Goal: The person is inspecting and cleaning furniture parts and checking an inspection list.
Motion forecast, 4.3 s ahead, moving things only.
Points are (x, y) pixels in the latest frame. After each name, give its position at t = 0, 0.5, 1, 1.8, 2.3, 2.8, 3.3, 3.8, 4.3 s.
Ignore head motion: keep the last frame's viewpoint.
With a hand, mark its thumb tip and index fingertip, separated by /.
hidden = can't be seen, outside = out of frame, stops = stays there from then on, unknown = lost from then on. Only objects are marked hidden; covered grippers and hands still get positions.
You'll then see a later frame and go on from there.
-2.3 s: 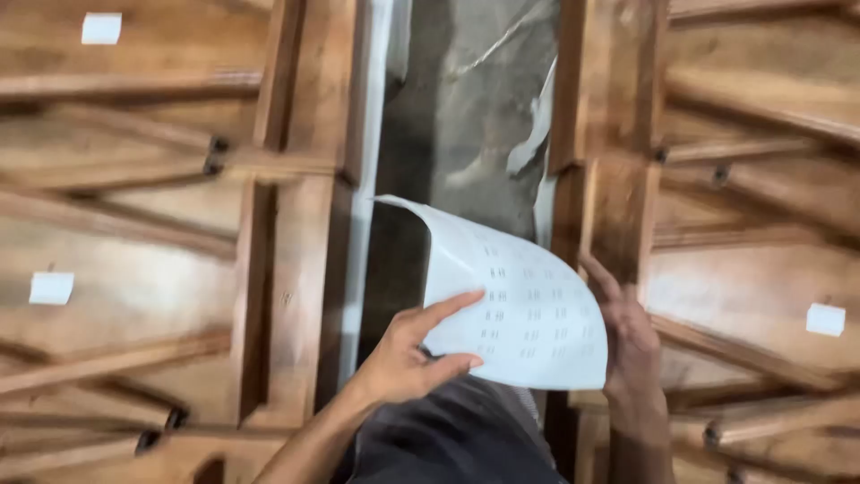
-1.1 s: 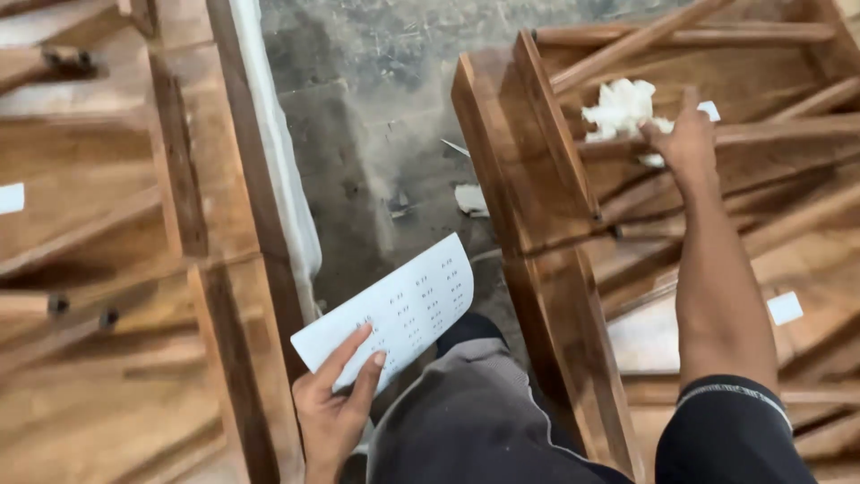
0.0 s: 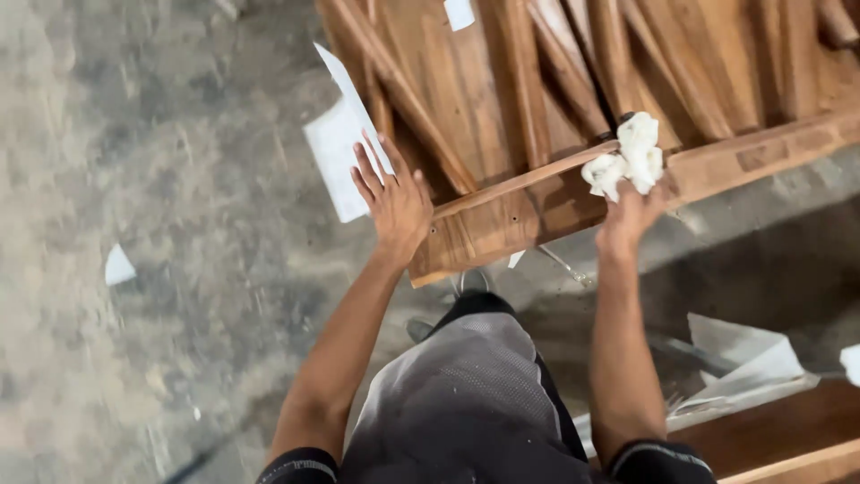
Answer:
white printed label sheet: (344, 141) (387, 119) (384, 117) (375, 125) (376, 123) outside outside outside outside
white cleaning cloth: (628, 159) (513, 204) (402, 279) (471, 231) (410, 275) outside (663, 185) (782, 148) (808, 146)
left hand: (419, 176)/(379, 136) (436, 194)/(428, 132) (437, 190)/(425, 128) (443, 197)/(432, 134) (438, 196)/(430, 135) (685, 87)/(691, 10) (715, 113)/(770, 43) (706, 117)/(758, 47) (707, 117)/(759, 43)
right hand: (620, 182)/(645, 153) (510, 221)/(526, 196) (430, 280)/(416, 258) (496, 248)/(510, 215) (432, 302)/(432, 271) (851, 202)/outside (636, 196)/(687, 167) (737, 172)/(762, 158) (808, 165)/(839, 137)

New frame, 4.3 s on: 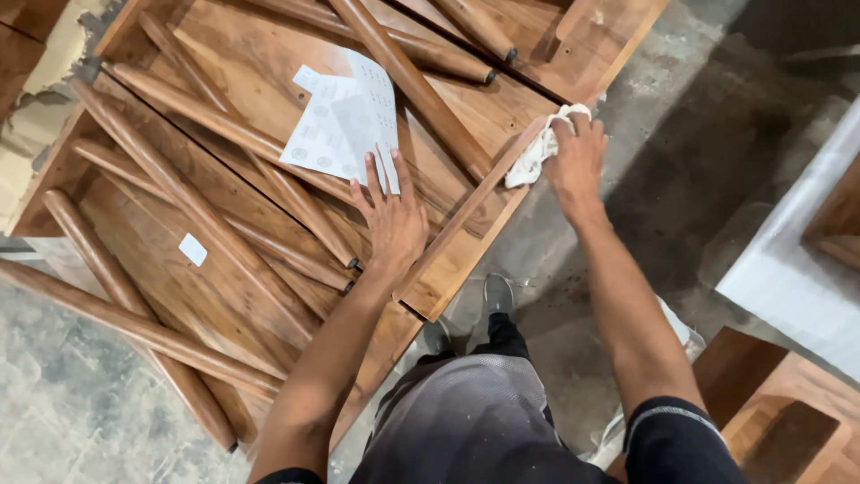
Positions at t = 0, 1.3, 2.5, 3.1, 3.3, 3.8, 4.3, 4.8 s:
white printed label sheet: (347, 126) (316, 114) (312, 119) (343, 155) (352, 162) (263, 239) (182, 245) outside
white cleaning cloth: (540, 148) (522, 148) (502, 211) (416, 349) (434, 347) (433, 360) (433, 374) (599, 70)
left hand: (420, 206)/(391, 151) (399, 182)/(358, 133) (388, 185)/(357, 137) (393, 186)/(368, 139) (395, 181)/(362, 143) (324, 242)/(273, 207) (302, 244)/(174, 232) outside
right hand: (549, 167)/(552, 133) (517, 181)/(513, 159) (520, 227)/(511, 212) (457, 370)/(437, 359) (469, 357)/(443, 345) (390, 380)/(384, 376) (471, 352)/(444, 342) (583, 107)/(613, 64)

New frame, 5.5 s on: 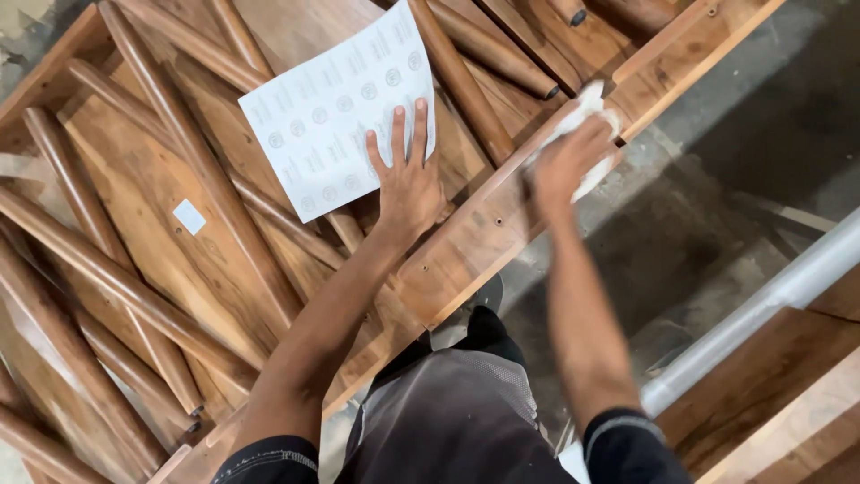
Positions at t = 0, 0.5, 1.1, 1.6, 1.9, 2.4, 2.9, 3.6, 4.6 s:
white printed label sheet: (339, 118) (339, 111) (342, 117) (340, 122) (339, 116) (314, 79) outside outside outside
white cleaning cloth: (586, 134) (545, 200) (629, 102) (483, 249) (609, 138) (802, 115) (695, 36) outside outside
left hand: (427, 170)/(428, 121) (431, 167)/(427, 106) (431, 174)/(432, 114) (435, 173)/(430, 112) (434, 173)/(431, 120) (440, 129)/(402, 72) (651, 9)/outside (643, 1)/outside (632, 12)/outside
right hand: (562, 139)/(583, 115) (516, 248)/(537, 220) (634, 105)/(669, 80) (438, 283)/(441, 254) (567, 161)/(575, 139) (750, 144)/(816, 134) (676, 71)/(702, 22) outside outside

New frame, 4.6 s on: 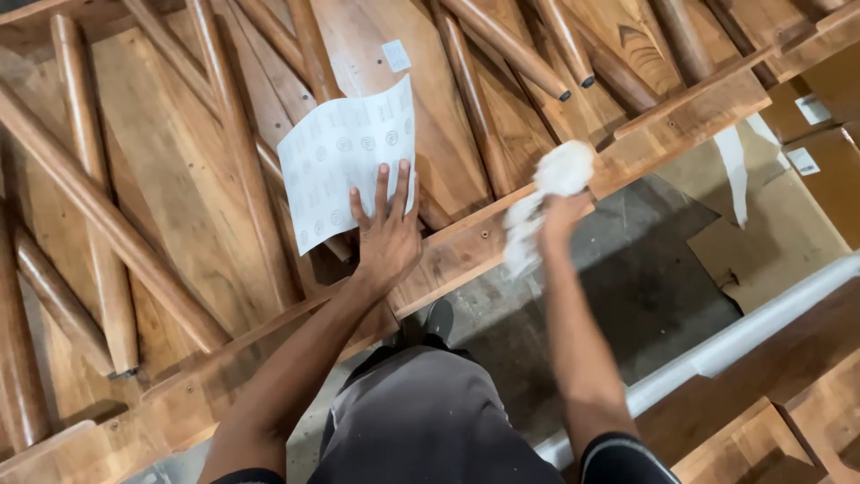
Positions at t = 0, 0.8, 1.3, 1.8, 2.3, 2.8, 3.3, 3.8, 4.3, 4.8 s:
white printed label sheet: (349, 161) (347, 159) (340, 161) (442, 22) (557, 22) (561, 18) (518, 20) (506, 27) outside outside
white cleaning cloth: (551, 195) (611, 176) (489, 246) (655, 153) (819, 76) (695, 127) (648, 160) (831, 53) (807, 68) outside
left hand: (407, 223)/(409, 175) (407, 219)/(410, 173) (408, 216)/(408, 172) (557, 107)/(531, 46) (585, 106)/(574, 47) (598, 105)/(571, 43) (565, 103)/(535, 48) (554, 112)/(509, 58) (607, 56)/(531, 13) (705, 15)/outside
right hand: (552, 189)/(592, 169) (599, 180)/(615, 158) (475, 271)/(472, 247) (582, 184)/(595, 156) (804, 110)/(847, 96) (708, 99)/(715, 81) (596, 186)/(590, 177) (834, 58)/(854, 40) (806, 53)/(828, 46) outside

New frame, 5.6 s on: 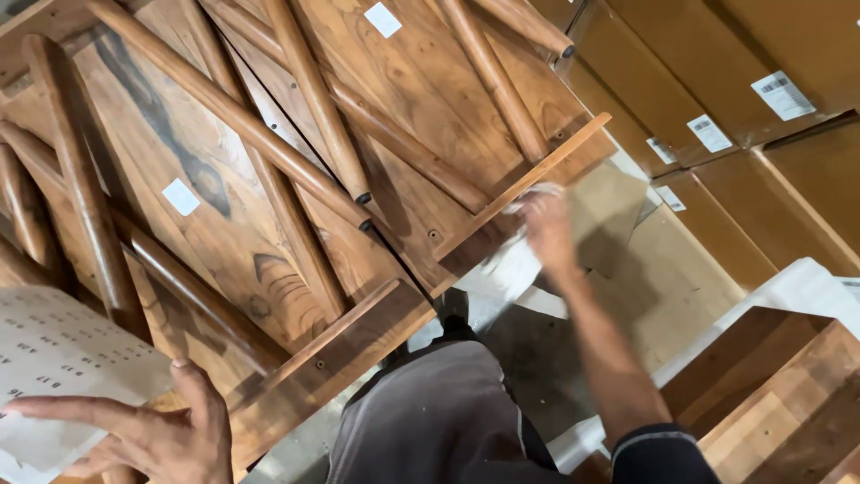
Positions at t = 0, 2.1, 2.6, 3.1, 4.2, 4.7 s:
white printed label sheet: (60, 376) hidden hidden (337, 300) outside outside
white cleaning cloth: (519, 253) (475, 419) outside outside hidden hidden
right hand: (530, 218)/(525, 209) outside/(446, 469) outside outside outside/(279, 425) outside

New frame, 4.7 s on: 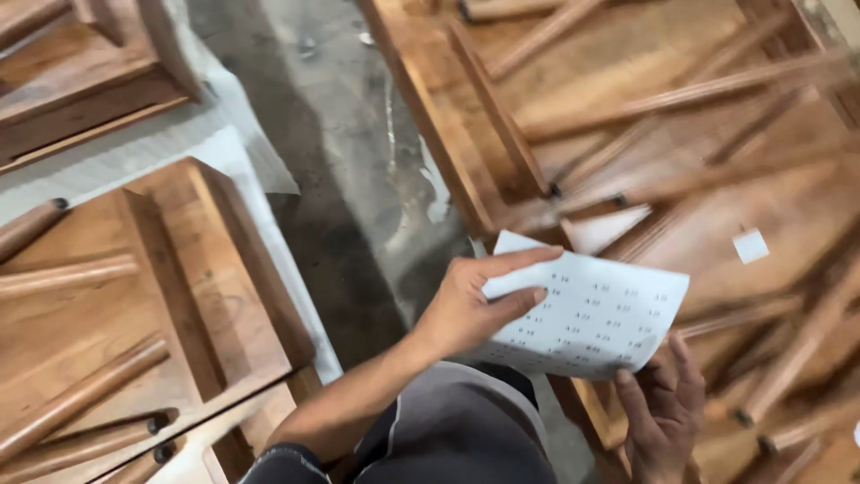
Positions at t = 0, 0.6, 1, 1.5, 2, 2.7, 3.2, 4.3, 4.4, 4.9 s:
white printed label sheet: (580, 309) (375, 13) outside outside outside outside outside outside outside outside
left hand: (541, 296)/(556, 254) (364, 32)/outside outside outside outside outside outside outside outside outside
right hand: (620, 378)/(678, 335) (397, 28)/outside outside outside outside outside outside outside outside outside

